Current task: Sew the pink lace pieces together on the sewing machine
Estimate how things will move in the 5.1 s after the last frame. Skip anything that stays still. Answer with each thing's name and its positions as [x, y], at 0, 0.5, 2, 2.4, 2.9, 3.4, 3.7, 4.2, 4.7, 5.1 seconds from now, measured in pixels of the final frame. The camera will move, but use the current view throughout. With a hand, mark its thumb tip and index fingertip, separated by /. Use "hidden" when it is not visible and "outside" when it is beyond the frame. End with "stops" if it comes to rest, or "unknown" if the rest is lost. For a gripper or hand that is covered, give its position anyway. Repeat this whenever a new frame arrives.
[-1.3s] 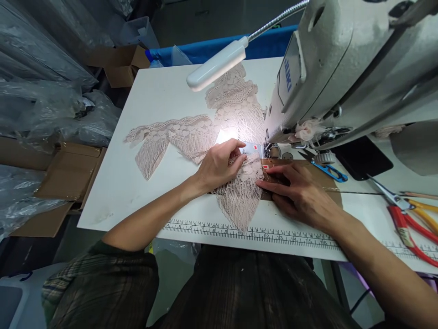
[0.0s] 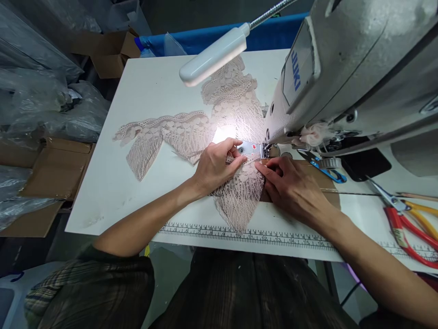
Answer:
pink lace piece: [242, 192] [241, 196] [246, 195] [246, 197] [245, 195] [245, 195] [245, 194] [247, 196] [250, 187] [253, 181]
left hand: [242, 157]/[243, 149] [256, 180]/[251, 175] [253, 182]/[261, 164] [255, 180]/[262, 165] [255, 175]/[264, 162] [255, 175]/[264, 160] [256, 174]/[263, 160] [259, 177]/[262, 169] [259, 174]/[263, 159] [260, 169]/[265, 154]
right hand: [269, 178]/[257, 168] [269, 177]/[255, 168] [275, 188]/[261, 183] [277, 183]/[261, 175] [276, 183]/[263, 175] [272, 183]/[261, 174] [273, 184]/[262, 173] [274, 183]/[262, 172] [274, 177]/[262, 167] [272, 177]/[261, 166]

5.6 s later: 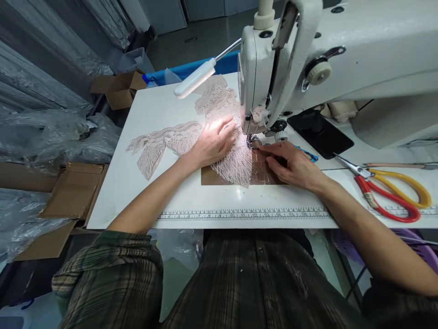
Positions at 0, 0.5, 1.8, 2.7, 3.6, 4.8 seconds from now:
pink lace piece: [235, 159] [235, 154] [236, 155] [237, 150] [232, 145] [232, 139]
left hand: [233, 141]/[237, 133] [239, 177]/[236, 181] [243, 177]/[245, 178] [245, 179]/[244, 182] [245, 167]/[245, 168] [247, 162]/[247, 163]
right hand: [268, 160]/[256, 151] [268, 171]/[256, 167] [254, 192]/[248, 183] [262, 166]/[247, 166] [256, 163]/[247, 159] [262, 159]/[252, 151]

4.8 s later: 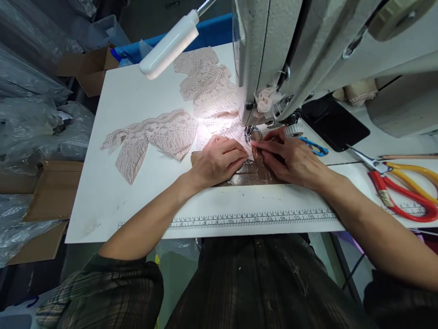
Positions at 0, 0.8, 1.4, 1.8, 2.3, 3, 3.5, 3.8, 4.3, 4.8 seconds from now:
pink lace piece: [227, 132] [229, 133] [225, 126] [225, 125] [223, 120] [222, 118] [221, 115] [217, 109] [225, 118] [223, 118]
pink lace piece: [209, 89] [209, 89] [209, 89] [209, 89] [209, 89] [209, 89] [209, 89] [209, 89] [203, 81] [204, 95]
left hand: [246, 159]/[245, 160] [246, 166]/[244, 164] [243, 169]/[246, 158] [243, 168]/[247, 153] [243, 166]/[247, 147] [245, 165]/[247, 145] [241, 157]/[248, 137] [236, 144]/[238, 119] [224, 87]/[220, 82] [208, 111]/[214, 96]
right hand: [264, 155]/[250, 145] [263, 162]/[245, 157] [257, 157]/[244, 149] [257, 160]/[246, 152] [257, 157]/[247, 150] [261, 133]/[265, 138] [268, 147]/[268, 140] [263, 145]/[264, 139] [262, 147]/[264, 145] [266, 146]/[266, 144]

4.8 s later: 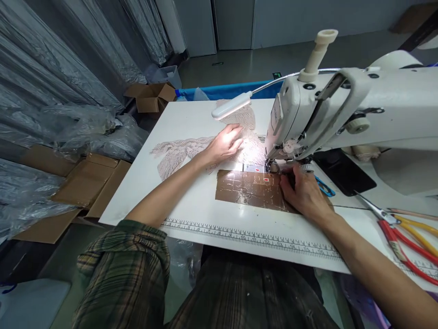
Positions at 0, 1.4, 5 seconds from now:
pink lace piece: [249, 148] [245, 153] [242, 156]
pink lace piece: [181, 153] [265, 217] [258, 211]
pink lace piece: [241, 131] [232, 119] [232, 119]
left hand: [239, 141]/[246, 131] [247, 206]/[251, 203] [227, 145]/[233, 138]

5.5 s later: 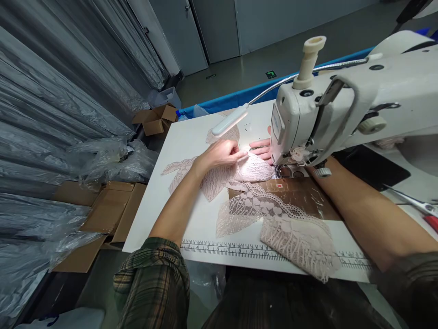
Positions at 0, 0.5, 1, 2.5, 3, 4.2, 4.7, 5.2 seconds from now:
pink lace piece: [253, 167] [259, 157] [254, 152] stops
pink lace piece: [277, 219] [277, 219] [288, 229] [296, 201] [260, 214] [259, 205] stops
left hand: [244, 154]/[237, 157] [252, 166]/[250, 162] [272, 224]/[262, 223] [278, 225]/[280, 195] [265, 194]/[259, 185] [255, 195]/[250, 178] stops

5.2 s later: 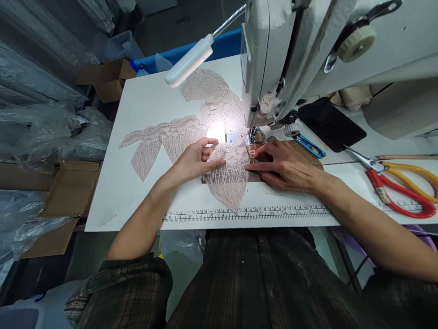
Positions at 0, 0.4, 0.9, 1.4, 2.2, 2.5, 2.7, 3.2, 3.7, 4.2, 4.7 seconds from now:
pink lace piece: [229, 174] [228, 174] [230, 178] [231, 182] [239, 177] [239, 177] [240, 177] [242, 177] [244, 169] [241, 161] [235, 153]
left hand: [226, 164]/[221, 145] [226, 163]/[221, 145] [235, 159]/[237, 154] [241, 164]/[243, 153] [243, 158]/[247, 144] [242, 158]/[249, 143] [243, 158]/[249, 143] [246, 165]/[250, 155] [246, 157]/[250, 145] [245, 146]/[248, 137] [235, 132]/[238, 124]
right hand: [260, 172]/[244, 172] [258, 173]/[244, 172] [258, 174]/[243, 171] [257, 172]/[245, 170] [260, 166]/[250, 163] [259, 165]/[250, 163] [260, 167]/[250, 163] [261, 166]/[250, 160] [260, 159]/[252, 152] [258, 160]/[249, 152] [272, 150]/[259, 140]

